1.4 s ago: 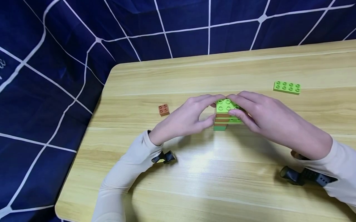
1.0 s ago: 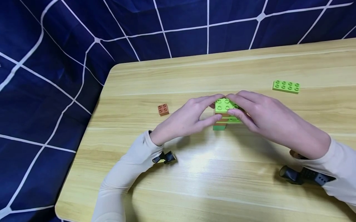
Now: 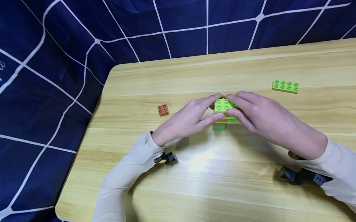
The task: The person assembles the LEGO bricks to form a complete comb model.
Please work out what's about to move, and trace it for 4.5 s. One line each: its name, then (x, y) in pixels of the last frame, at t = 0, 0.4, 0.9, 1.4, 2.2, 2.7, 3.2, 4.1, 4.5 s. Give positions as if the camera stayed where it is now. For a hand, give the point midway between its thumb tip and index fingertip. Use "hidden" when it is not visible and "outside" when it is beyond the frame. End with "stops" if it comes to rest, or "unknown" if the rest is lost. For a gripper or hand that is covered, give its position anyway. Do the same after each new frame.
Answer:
right hand: (231, 105) (233, 105) (232, 105) (232, 105) (232, 105) (232, 105) (232, 105) (235, 101) (261, 93)

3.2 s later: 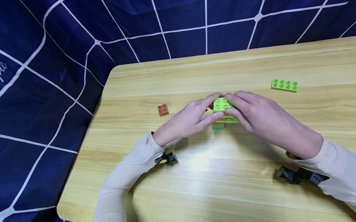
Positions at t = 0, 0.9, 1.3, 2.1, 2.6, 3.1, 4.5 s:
small orange square brick: (163, 110) (163, 110) (163, 110) (162, 109) (162, 109) (171, 105) (221, 102)
left hand: (231, 105) (230, 108) (230, 107) (191, 104) (167, 110) (176, 106) (232, 101)
right hand: (231, 104) (234, 100) (259, 92) (249, 104) (241, 105) (242, 106) (239, 105)

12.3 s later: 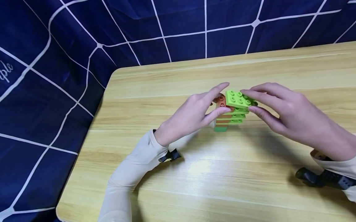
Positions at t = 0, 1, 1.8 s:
small orange square brick: (223, 102) (233, 111) hidden

